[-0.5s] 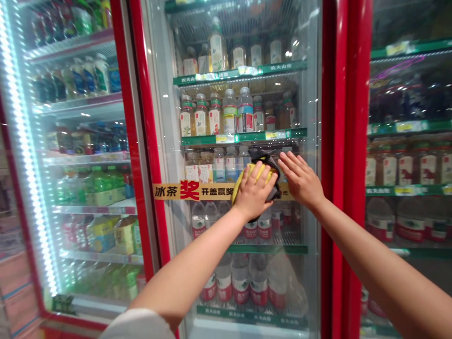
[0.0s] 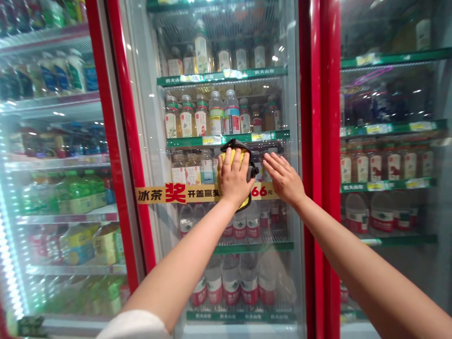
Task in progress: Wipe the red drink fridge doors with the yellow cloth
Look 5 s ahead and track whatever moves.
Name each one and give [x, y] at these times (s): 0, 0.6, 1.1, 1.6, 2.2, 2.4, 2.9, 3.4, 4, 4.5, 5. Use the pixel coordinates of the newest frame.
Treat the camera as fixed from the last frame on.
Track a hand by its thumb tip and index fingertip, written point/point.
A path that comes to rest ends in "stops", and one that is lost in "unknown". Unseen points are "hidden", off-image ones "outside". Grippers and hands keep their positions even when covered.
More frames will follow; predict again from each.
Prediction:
yellow and black cloth: [237, 173] [259, 182] [276, 184] [284, 182] [287, 216] [287, 197] [285, 216] [303, 174] [306, 217] [307, 250] [303, 200]
left hand: [251, 176]/[246, 152] [274, 193]/[276, 167] [285, 197]/[294, 171] [297, 194]/[303, 169] [297, 224]/[307, 213] [300, 209]/[305, 185] [292, 219]/[300, 203] [315, 182]/[320, 162] [314, 224]/[326, 212] [310, 260]/[325, 248] [308, 205]/[320, 189]
right hand: [273, 174]/[259, 160] [299, 183]/[286, 180] [316, 188]/[299, 182] [328, 192]/[306, 182] [332, 202]/[311, 196] [336, 203]/[314, 197] [340, 216]/[318, 208] [356, 201]/[332, 190] [350, 234]/[327, 222] [349, 275]/[325, 254] [331, 220]/[323, 192]

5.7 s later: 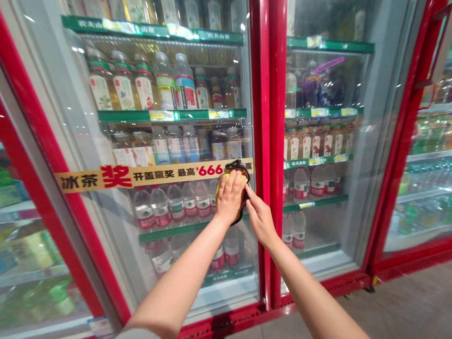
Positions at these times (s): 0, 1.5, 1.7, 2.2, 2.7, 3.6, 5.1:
yellow and black cloth: [233, 186] [215, 202] [207, 196] [180, 200] [167, 205] [149, 216] [110, 232]
left hand: [240, 194]/[246, 178] [224, 213]/[229, 193] [215, 207]/[219, 187] [195, 203]/[190, 183] [182, 204]/[174, 185] [166, 214]/[154, 195] [123, 232]/[106, 211]
right hand: [249, 202]/[246, 184] [241, 190]/[238, 172] [238, 191]/[238, 174] [239, 192]/[240, 175] [239, 194]/[239, 175] [191, 211]/[182, 196] [168, 223]/[154, 208]

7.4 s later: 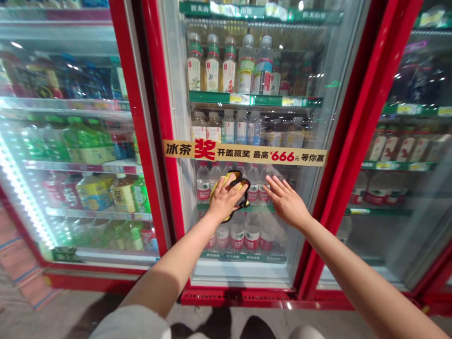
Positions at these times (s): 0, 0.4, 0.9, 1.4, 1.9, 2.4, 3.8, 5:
yellow and black cloth: [231, 191] [243, 182] [261, 185] [271, 182] [283, 181] [297, 185] [276, 204] [239, 207]
left hand: [237, 205]/[247, 187] [252, 189]/[256, 170] [270, 194]/[275, 172] [277, 193]/[287, 172] [291, 195]/[302, 172] [301, 202]/[317, 181] [278, 215]/[294, 201] [240, 220]/[253, 204]
right hand: [274, 199]/[262, 188] [286, 202]/[272, 192] [304, 206]/[288, 196] [313, 209]/[298, 199] [321, 213]/[308, 202] [334, 220]/[322, 216] [331, 219]/[318, 211] [277, 213]/[266, 204]

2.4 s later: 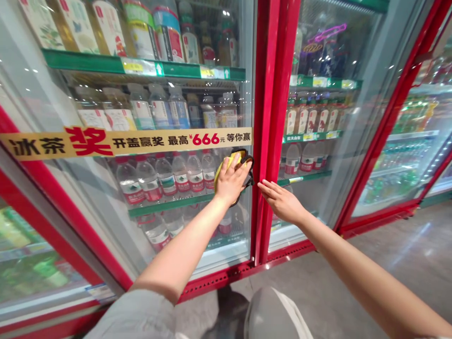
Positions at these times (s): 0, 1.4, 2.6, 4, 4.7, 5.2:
yellow and black cloth: [234, 172] [218, 195] [175, 209] [98, 240] [102, 250] [104, 249]
left hand: [242, 188]/[250, 165] [222, 205]/[234, 189] [181, 222]/[190, 202] [110, 245]/[101, 220] [113, 248]/[94, 228] [114, 240]/[85, 227]
right hand: [268, 200]/[260, 197] [263, 200]/[253, 194] [212, 207]/[201, 200] [197, 228]/[187, 220] [195, 235]/[187, 228] [199, 239]/[190, 233]

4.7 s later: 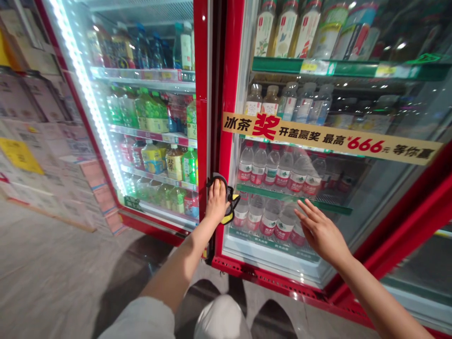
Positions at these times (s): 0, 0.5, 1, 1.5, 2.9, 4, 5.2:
yellow and black cloth: [223, 198] [226, 198] [237, 201] [255, 189] [323, 193] [366, 214] [360, 214]
left hand: [228, 200]/[224, 180] [231, 194]/[222, 177] [246, 202]/[237, 184] [264, 192]/[260, 173] [325, 205]/[350, 194] [365, 222]/[392, 216] [357, 226]/[384, 212]
right hand: [303, 223]/[292, 213] [304, 229]/[293, 219] [318, 232]/[305, 221] [336, 230]/[322, 217] [384, 242]/[365, 227] [416, 257]/[394, 239] [391, 252]/[395, 234]

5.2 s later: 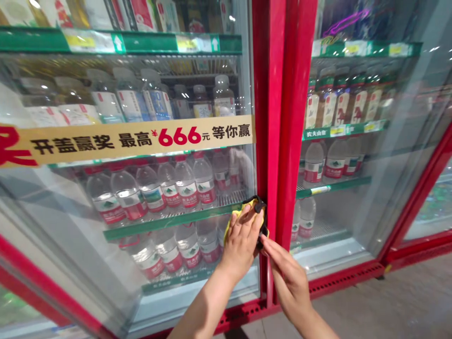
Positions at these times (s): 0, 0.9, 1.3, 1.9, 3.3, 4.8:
yellow and black cloth: [246, 223] [238, 242] [233, 240] [209, 258] [169, 263] [109, 279]
left hand: [250, 237]/[261, 213] [193, 280]/[191, 271] [170, 282]/[154, 274] [163, 286]/[149, 267] [135, 301]/[121, 277] [99, 317]/[72, 298]
right hand: [275, 263]/[265, 245] [229, 244]/[234, 235] [222, 239]/[231, 226] [199, 268]/[190, 263] [155, 271]/[144, 261] [100, 291]/[81, 288]

